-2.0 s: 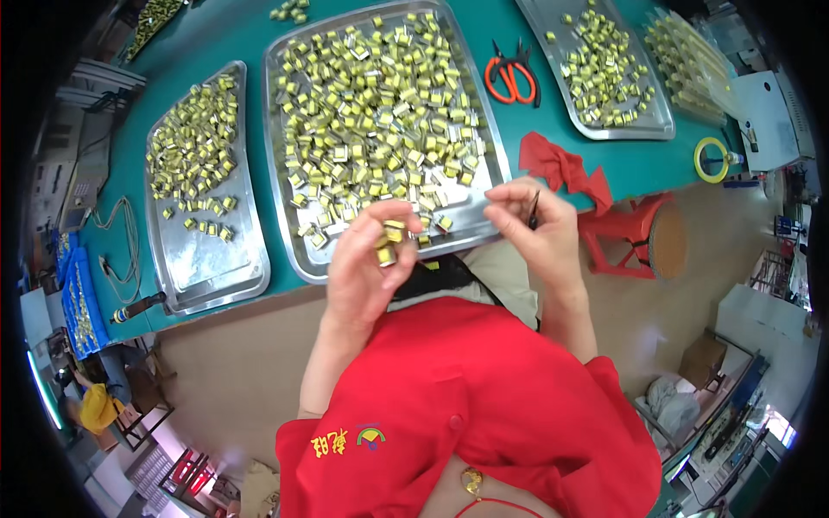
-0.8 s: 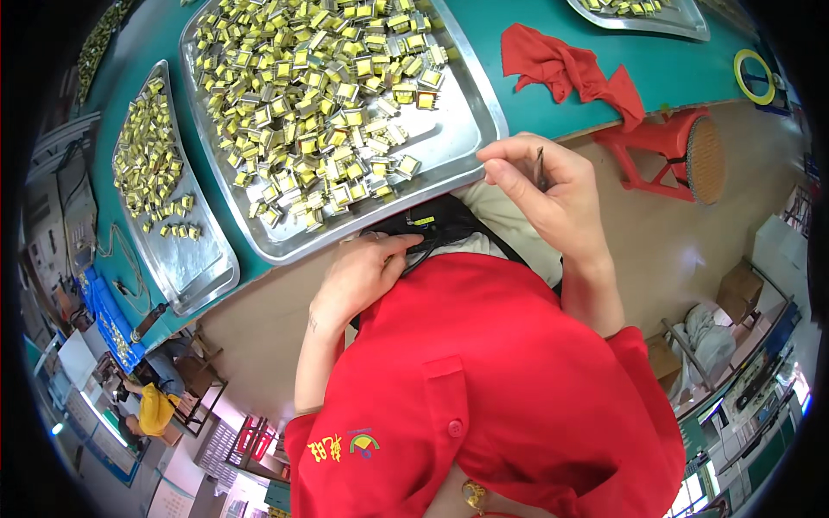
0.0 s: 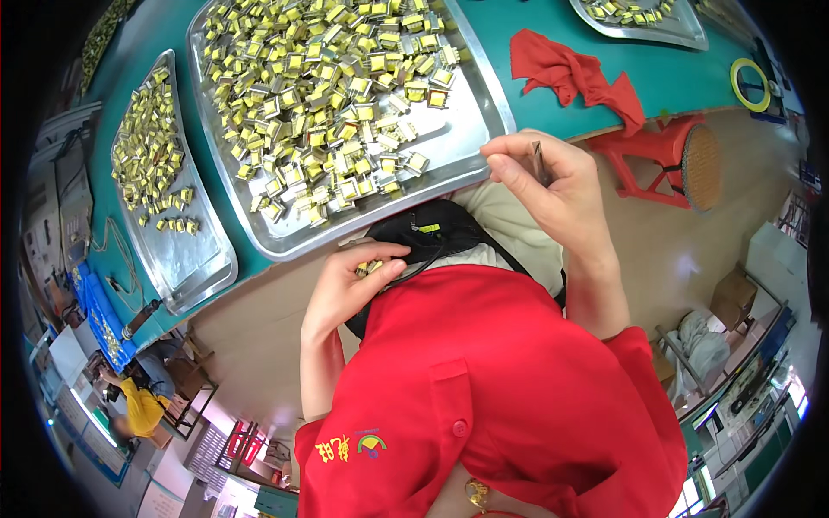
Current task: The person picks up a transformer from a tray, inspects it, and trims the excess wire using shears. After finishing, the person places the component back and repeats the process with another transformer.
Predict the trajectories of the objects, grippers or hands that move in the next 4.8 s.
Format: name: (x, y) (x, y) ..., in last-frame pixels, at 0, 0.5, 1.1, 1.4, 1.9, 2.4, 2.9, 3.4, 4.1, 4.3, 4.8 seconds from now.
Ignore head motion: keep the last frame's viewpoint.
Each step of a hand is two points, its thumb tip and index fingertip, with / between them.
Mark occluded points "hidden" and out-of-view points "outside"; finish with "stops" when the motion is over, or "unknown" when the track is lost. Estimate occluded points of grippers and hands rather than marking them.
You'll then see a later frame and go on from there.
metal tweezers: (539, 161) (445, 116) (434, 103) (465, 99) (510, 113) (523, 213) (503, 223) (489, 219) (469, 249) stops
small bunch of yellow transformers: (368, 268) (343, 275) (355, 261) (360, 258) (366, 269) (396, 248) (406, 252) (399, 246) (385, 252) stops
yellow transformer: (437, 98) (437, 98) (437, 98) (449, 102) (478, 91) (475, 222) (458, 234) (444, 231) (421, 240) stops
left hand: (398, 264)/(403, 252) (363, 267)/(372, 258) (380, 250)/(388, 235) (383, 245)/(391, 232) (365, 245)/(382, 230) (429, 247)/(429, 216) (440, 251)/(442, 220) (433, 248)/(430, 215) (411, 251)/(408, 223) (409, 251)/(407, 221) (414, 250)/(408, 215)
right hand: (498, 165)/(491, 155) (460, 120)/(453, 93) (437, 106)/(444, 91) (449, 113)/(451, 87) (457, 107)/(476, 78) (471, 243)/(466, 200) (457, 247)/(453, 210) (452, 243)/(441, 201) (455, 255)/(454, 246) stops

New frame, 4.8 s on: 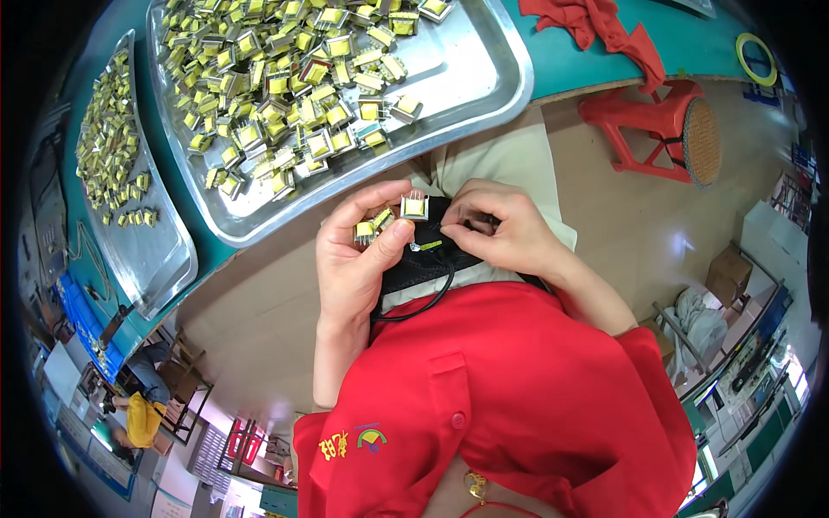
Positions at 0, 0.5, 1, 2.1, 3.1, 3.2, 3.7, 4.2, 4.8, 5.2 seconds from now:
metal tweezers: (477, 224) (483, 204) (495, 190) (517, 181) (506, 109) (499, 106) (460, 93) (450, 85) (452, 83) (478, 78)
small bunch of yellow transformers: (373, 227) (376, 227) (384, 224) (381, 220) (333, 185) (323, 185) (317, 168) (315, 165) (320, 167) (246, 179)
yellow transformer: (414, 207) (420, 209) (430, 205) (441, 197) (405, 143) (398, 141) (380, 131) (382, 128) (386, 132) (276, 132)
left hand: (406, 224)/(398, 182) (414, 232)/(404, 191) (422, 225)/(412, 186) (427, 221)/(421, 177) (392, 181)/(376, 122) (381, 175)/(369, 117) (391, 162)/(350, 90) (387, 160)/(355, 93) (387, 159)/(368, 112) (290, 149)/(264, 118)
right hand: (454, 230)/(456, 224) (440, 234)/(431, 196) (448, 219)/(437, 183) (459, 215)/(451, 171) (426, 162)/(412, 109) (419, 161)/(405, 108) (410, 130)/(375, 110) (402, 111)/(376, 77) (399, 118)/(381, 73) (446, 100)/(422, 59)

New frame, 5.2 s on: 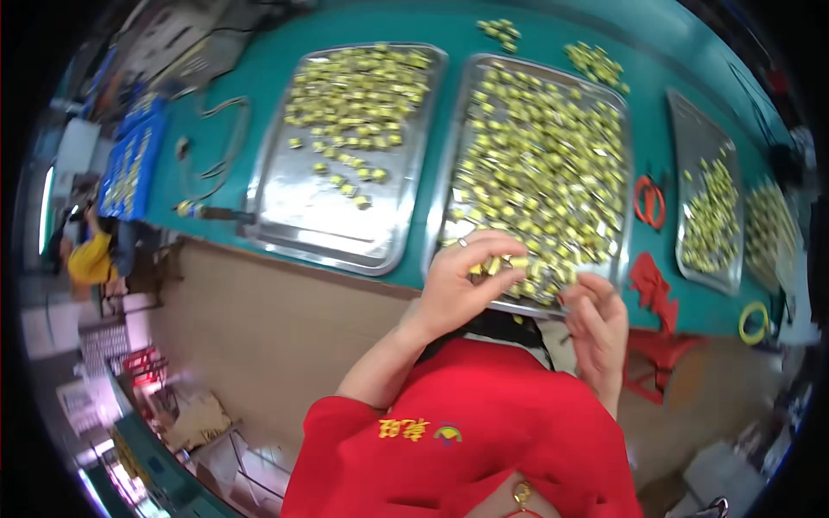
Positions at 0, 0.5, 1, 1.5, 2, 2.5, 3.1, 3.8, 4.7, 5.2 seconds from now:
metal tweezers: (597, 300) (607, 303) (587, 308) (568, 321) (570, 320) (587, 312) (611, 301) (594, 306) (591, 309) (588, 311)
small bunch of yellow transformers: (484, 267) (381, 211) stops
yellow transformer: (517, 262) (345, 187) (361, 221) stops
left hand: (516, 275)/(521, 253) (353, 202)/(343, 180) (481, 308)/(486, 290) (474, 303)/(484, 289) (470, 302)/(481, 292) (479, 307)/(482, 294) (543, 300)/(556, 270) (543, 309)/(554, 283) (537, 284)/(555, 273) (537, 285)/(553, 279)
right hand: (579, 300)/(582, 275) (596, 291)/(595, 279) (576, 313)/(584, 305) (564, 320)/(571, 310) (567, 317)/(574, 311) (574, 314)/(587, 302) (586, 299)/(585, 279) (565, 307)/(567, 281) (548, 309)/(564, 277) (549, 309)/(560, 284)

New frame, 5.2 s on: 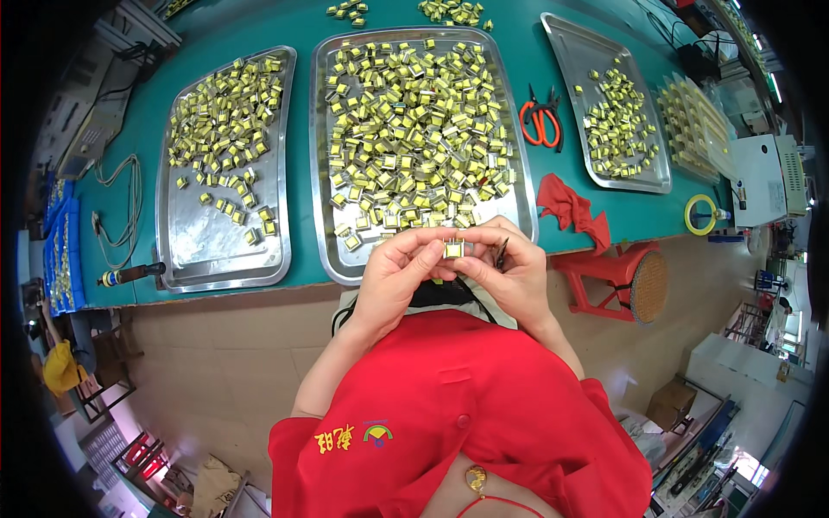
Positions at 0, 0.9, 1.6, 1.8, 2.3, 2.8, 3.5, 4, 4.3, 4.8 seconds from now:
metal tweezers: (501, 254) (473, 249) (507, 264) (502, 272) (505, 266) (504, 264) (486, 258) (486, 260) (506, 262) (497, 270)
yellow transformer: (453, 249) (363, 305) (410, 292) (419, 297) (415, 285) (413, 281) (412, 282) (415, 284) stops
yellow transformer: hidden (454, 251) (470, 265) (464, 274) (461, 268) stops
left hand: (435, 244)/(453, 233) (352, 271)/(375, 260) (450, 292)/(445, 256) (465, 292)/(461, 262) (459, 283)/(456, 256) (458, 281)/(456, 251) (449, 275)/(450, 245) (452, 278)/(453, 247) (453, 276)/(453, 243) (441, 264)/(459, 246)
right hand: (459, 264)/(461, 236) (467, 253)/(466, 235) (485, 257)/(473, 244) (477, 270)/(469, 255) (474, 278)/(469, 251) (474, 274)/(468, 247) (475, 264)/(492, 243) (472, 270)/(498, 250) (473, 278)/(482, 253) (460, 279)/(461, 245)

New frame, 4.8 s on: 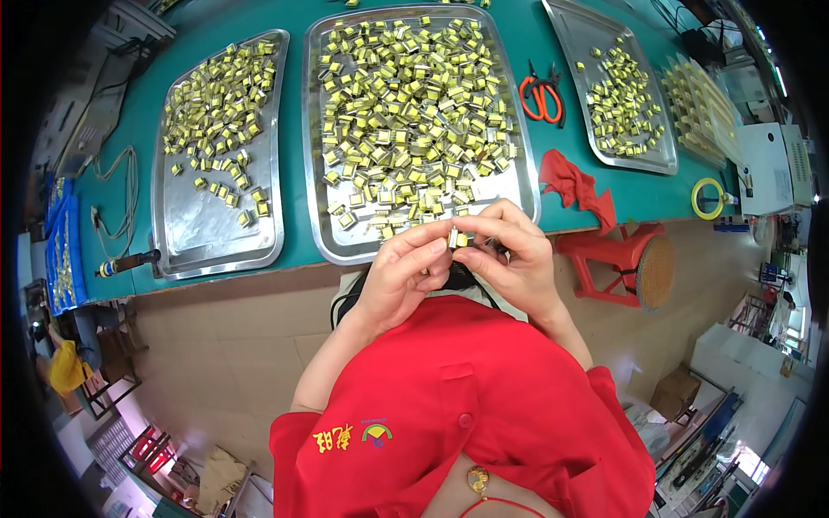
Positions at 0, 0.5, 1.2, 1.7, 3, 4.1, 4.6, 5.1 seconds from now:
metal tweezers: (497, 246) (498, 224) (526, 220) (509, 243) (509, 241) (483, 238) (486, 276) (515, 282)
yellow transformer: (459, 240) (442, 234) (437, 235) (432, 243) hidden hidden hidden hidden
yellow transformer: (462, 211) (462, 211) (491, 212) (466, 242) (457, 240) (452, 234) (455, 234) (293, 325)
left hand: (438, 241)/(457, 222) (426, 232)/(455, 216) (425, 231)/(452, 217) (447, 243)/(458, 231) (442, 236)/(463, 221) (436, 231)/(456, 214) (443, 233)/(459, 218) (292, 298)/(297, 312)
right hand: (458, 256)/(458, 220) (477, 226)/(484, 211) (486, 230)/(495, 205) (468, 259)/(467, 221) (466, 255)/(467, 222) (460, 251)/(484, 231) (468, 247)/(468, 240) (497, 294)/(501, 283)

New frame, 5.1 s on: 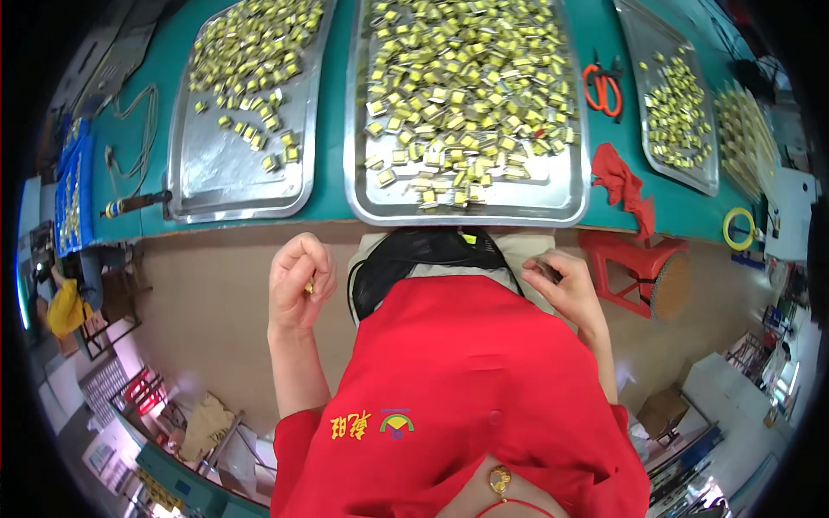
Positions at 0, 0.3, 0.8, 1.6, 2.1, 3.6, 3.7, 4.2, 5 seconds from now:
metal tweezers: (547, 271) (526, 278) (508, 268) (525, 255) (554, 228) hidden (552, 204) (556, 215) (551, 232)
yellow transformer: (311, 284) (338, 301) (330, 322) (324, 278) hidden (506, 203) (497, 200) (502, 211) (505, 213)
left hand: (314, 253)/(317, 270) (361, 295)/(353, 279) (342, 317)/(339, 315) (319, 269)/(338, 267) (433, 178)/(454, 187) (498, 223)/(502, 189) (489, 221)/(494, 187) (493, 232)/(500, 196) (494, 213)/(500, 190)
right hand: (526, 280)/(531, 270) (515, 289)/(521, 279) (494, 266)/(492, 261) (501, 255)/(502, 251) (524, 221)/(529, 210) (519, 212)/(515, 184) (510, 215)/(507, 182) (515, 225)/(516, 193) (500, 233)/(511, 191)

